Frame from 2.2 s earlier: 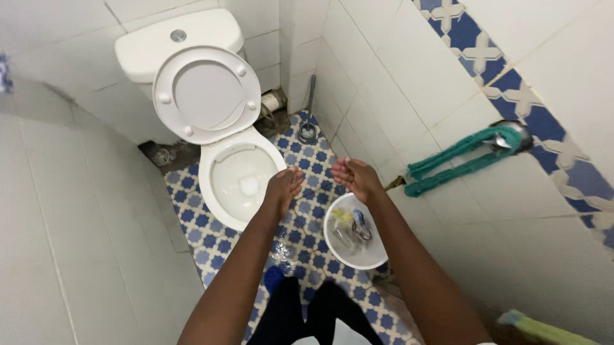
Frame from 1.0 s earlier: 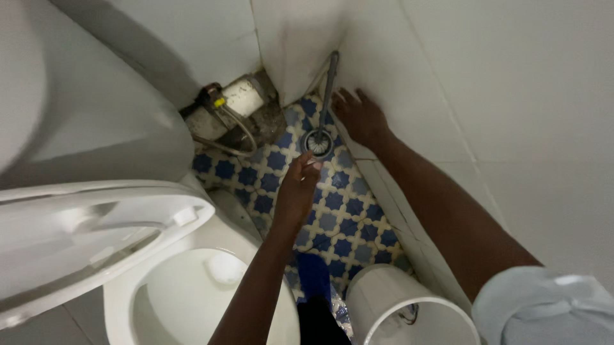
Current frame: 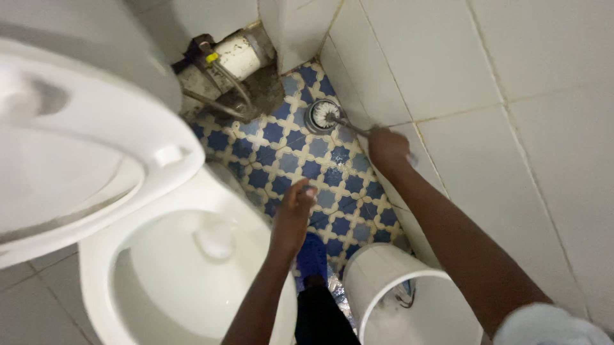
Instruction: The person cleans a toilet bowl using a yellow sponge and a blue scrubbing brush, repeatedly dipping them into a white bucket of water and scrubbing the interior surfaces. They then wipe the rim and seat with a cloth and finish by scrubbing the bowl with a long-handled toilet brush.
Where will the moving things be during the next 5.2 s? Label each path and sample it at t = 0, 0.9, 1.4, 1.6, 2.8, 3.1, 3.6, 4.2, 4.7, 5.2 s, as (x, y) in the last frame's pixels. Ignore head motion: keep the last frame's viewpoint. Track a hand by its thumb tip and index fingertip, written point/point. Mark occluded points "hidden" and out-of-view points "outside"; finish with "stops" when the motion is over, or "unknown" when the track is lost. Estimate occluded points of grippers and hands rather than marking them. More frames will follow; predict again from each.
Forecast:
grey-handled toilet brush with white bristles: (359, 131) (278, 262) (270, 234) (269, 267) (266, 234) (246, 251) (221, 266) (194, 244) (230, 220) (267, 211)
left hand: (312, 193)/(306, 185) (148, 328)/(92, 332) (140, 324)/(83, 321) (132, 323)/(76, 321) (138, 326)/(80, 332) (128, 332)/(80, 334) outside/(80, 333) (103, 334)/(77, 314) (104, 330)/(79, 312) (106, 329)/(76, 315)
right hand: (377, 145)/(380, 143) outside/(263, 330) (233, 287)/(239, 269) outside/(239, 319) (214, 331)/(223, 298) outside/(208, 318) outside/(206, 338) outside/(202, 315) (219, 334)/(221, 304) (242, 336)/(249, 307)

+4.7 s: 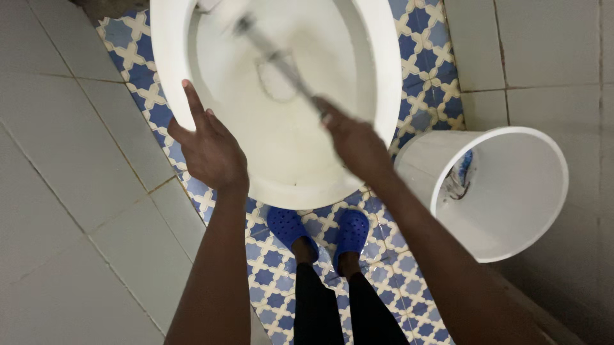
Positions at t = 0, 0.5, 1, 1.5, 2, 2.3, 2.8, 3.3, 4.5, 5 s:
grey-handled toilet brush with white bristles: (282, 65) (320, 58) (262, 125) (268, 129) (271, 123) (307, 148) (338, 141) (295, 129) (274, 133) (286, 113)
left hand: (208, 106)/(182, 81) (207, 108)/(181, 83) (208, 114)/(181, 88) (197, 114)/(156, 105) (188, 117)/(149, 109) (217, 140)/(176, 140) (231, 133)/(187, 141) (231, 131)/(187, 137) (222, 114)/(168, 112) (225, 117)/(170, 115)
right hand: (320, 122)/(316, 98) (349, 118)/(349, 99) (307, 179)/(301, 149) (324, 178)/(316, 158) (341, 172)/(323, 150) (373, 173)/(349, 154) (388, 163)/(366, 144) (346, 155)/(330, 142) (327, 167)/(319, 155) (310, 148)/(302, 130)

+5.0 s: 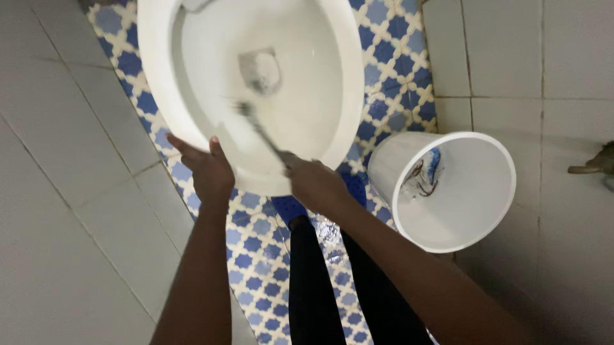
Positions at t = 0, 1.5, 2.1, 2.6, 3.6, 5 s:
grey-handled toilet brush with white bristles: (268, 139) (305, 145) (345, 146) (296, 148) (328, 110) (299, 76)
left hand: (215, 140)/(166, 137) (228, 145)/(190, 157) (232, 145)/(198, 159) (220, 142)/(188, 156) (228, 146)/(188, 156) (278, 152)/(231, 134)
right hand: (288, 170)/(282, 154) (358, 140)/(346, 135) (388, 143)/(370, 135) (349, 161)/(332, 148) (358, 131)/(354, 126) (233, 4)/(265, 30)

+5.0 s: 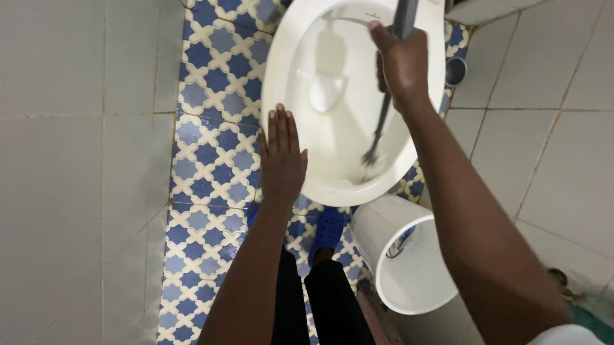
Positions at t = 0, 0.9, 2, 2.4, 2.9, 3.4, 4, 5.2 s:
grey-handled toilet brush with white bristles: (387, 101) (418, 84) (340, 119) (339, 134) (363, 104) (358, 108) (378, 104) (327, 83)
left hand: (308, 151)/(287, 112) (308, 150)/(288, 112) (307, 151)/(288, 111) (307, 151)/(289, 110) (306, 151)/(290, 111) (307, 149)/(289, 107) (302, 148)/(285, 109) (276, 155)/(263, 107)
right hand: (379, 22)/(387, 55) (407, 28)/(407, 57) (354, 137)/(354, 128) (347, 159)/(346, 158) (357, 156)/(364, 142) (351, 147)/(353, 138) (368, 140)/(367, 131) (337, 127)/(333, 116)

